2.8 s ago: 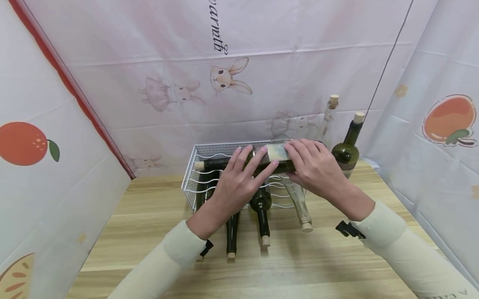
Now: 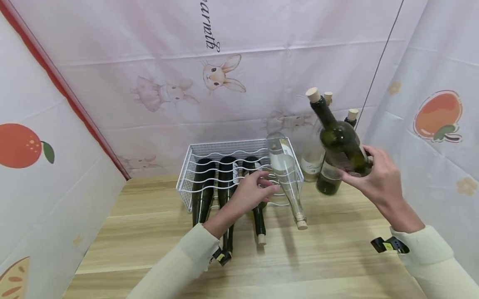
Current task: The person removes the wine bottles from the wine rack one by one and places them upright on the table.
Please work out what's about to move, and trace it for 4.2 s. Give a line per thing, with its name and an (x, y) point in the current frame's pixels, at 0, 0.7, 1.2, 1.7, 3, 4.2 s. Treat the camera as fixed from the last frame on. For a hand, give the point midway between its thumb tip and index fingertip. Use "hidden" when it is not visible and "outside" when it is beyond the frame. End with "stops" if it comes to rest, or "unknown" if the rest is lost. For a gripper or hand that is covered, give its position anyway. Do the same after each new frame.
dark green wine bottle with label: (341, 140) (371, 140) (376, 142) (373, 146) (373, 150) (372, 152)
left hand: (271, 179) (275, 178) (276, 177) (285, 181) (287, 181) (282, 181)
right hand: (346, 159) (365, 161) (367, 161) (365, 165) (363, 168) (363, 170)

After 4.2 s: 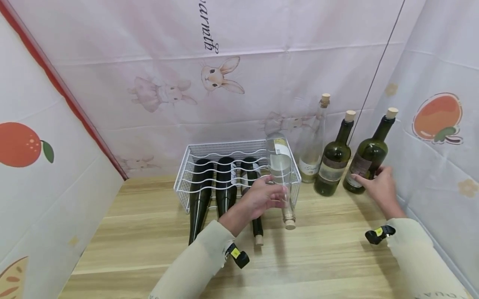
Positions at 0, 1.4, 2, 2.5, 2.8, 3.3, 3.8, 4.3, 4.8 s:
clear glass wine bottle: (282, 173) (277, 169) (272, 166) (274, 162) (276, 162) (278, 164) (281, 166) (282, 168) (282, 171)
left hand: (280, 183) (269, 187) (261, 184) (258, 181) (257, 180) (256, 180) (256, 179) (250, 178) (250, 177)
right hand: (362, 172) (362, 172) (344, 169) (339, 166) (338, 166) (328, 165) (313, 163) (295, 166) (287, 171)

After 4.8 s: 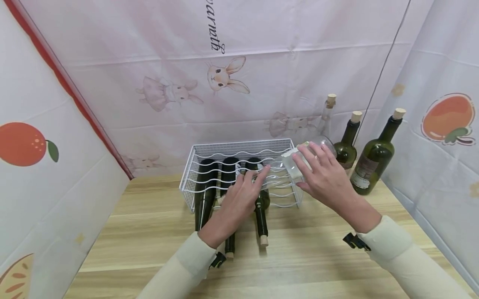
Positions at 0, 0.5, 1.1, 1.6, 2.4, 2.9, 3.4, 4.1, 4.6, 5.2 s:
clear glass wine bottle: (287, 170) (288, 175) (291, 176) (294, 177) (305, 175) (311, 176) (318, 174) (329, 168) (336, 164) (345, 165)
left hand: (255, 177) (256, 179) (260, 181) (267, 184) (266, 193) (250, 198) (222, 198) (202, 204) (198, 206) (196, 212)
right hand: (292, 170) (290, 173) (294, 174) (300, 173) (313, 175) (321, 175) (327, 176) (338, 177) (342, 179) (346, 182)

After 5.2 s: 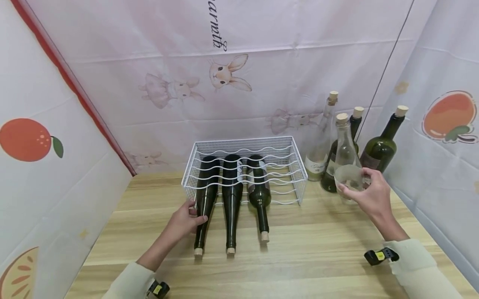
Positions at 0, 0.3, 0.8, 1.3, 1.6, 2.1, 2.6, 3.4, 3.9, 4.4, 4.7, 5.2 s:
clear glass wine bottle: (347, 163) (352, 165) (357, 167) (362, 165) stops
slender tapered green wine bottle: (206, 194) (206, 194) (206, 194) (206, 194) (206, 194) (206, 194) (203, 197) (202, 197) (202, 197) (201, 200) (198, 201) (196, 205)
left hand: (198, 209) (200, 211) (201, 215) (202, 216) (202, 215) (203, 216) (204, 217) (202, 216) (201, 216) (199, 218) (197, 221) (194, 222)
right hand: (348, 179) (351, 181) (353, 182) (355, 180) (354, 182) (353, 183) (351, 191) (355, 200) (358, 206) (355, 205) (351, 205) (334, 195)

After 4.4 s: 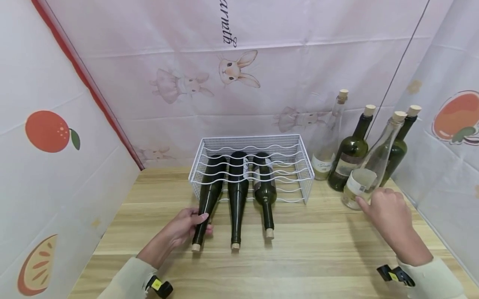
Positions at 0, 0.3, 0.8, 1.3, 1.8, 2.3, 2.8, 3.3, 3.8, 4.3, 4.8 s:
slender tapered green wine bottle: (210, 194) (209, 195) (207, 197) (207, 198) (205, 201) (204, 204) (202, 208) (196, 212) (189, 216) (187, 216) (185, 214)
left hand: (205, 213) (202, 216) (199, 217) (198, 219) (196, 223) (194, 227) (190, 232) (181, 238) (167, 239) (157, 237) (153, 235)
right hand: (362, 205) (358, 205) (341, 194) (327, 190) (315, 190) (305, 190) (291, 193) (283, 196) (271, 196) (257, 195) (239, 194)

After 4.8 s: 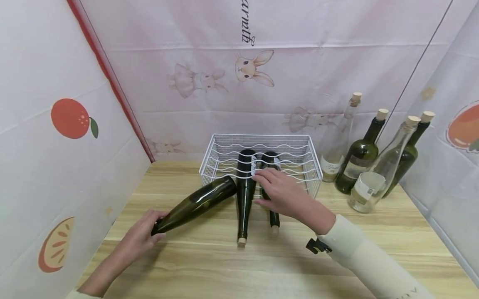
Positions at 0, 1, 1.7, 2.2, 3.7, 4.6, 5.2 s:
slender tapered green wine bottle: (195, 207) (185, 206) (176, 207) (170, 208) (191, 200) (222, 184) (244, 174)
left hand: (163, 224) (155, 217) (148, 215) (143, 214) (157, 203) (153, 195) (169, 186)
right hand: (249, 189) (215, 191) (196, 198) (195, 199) (219, 197) (250, 184) (273, 179)

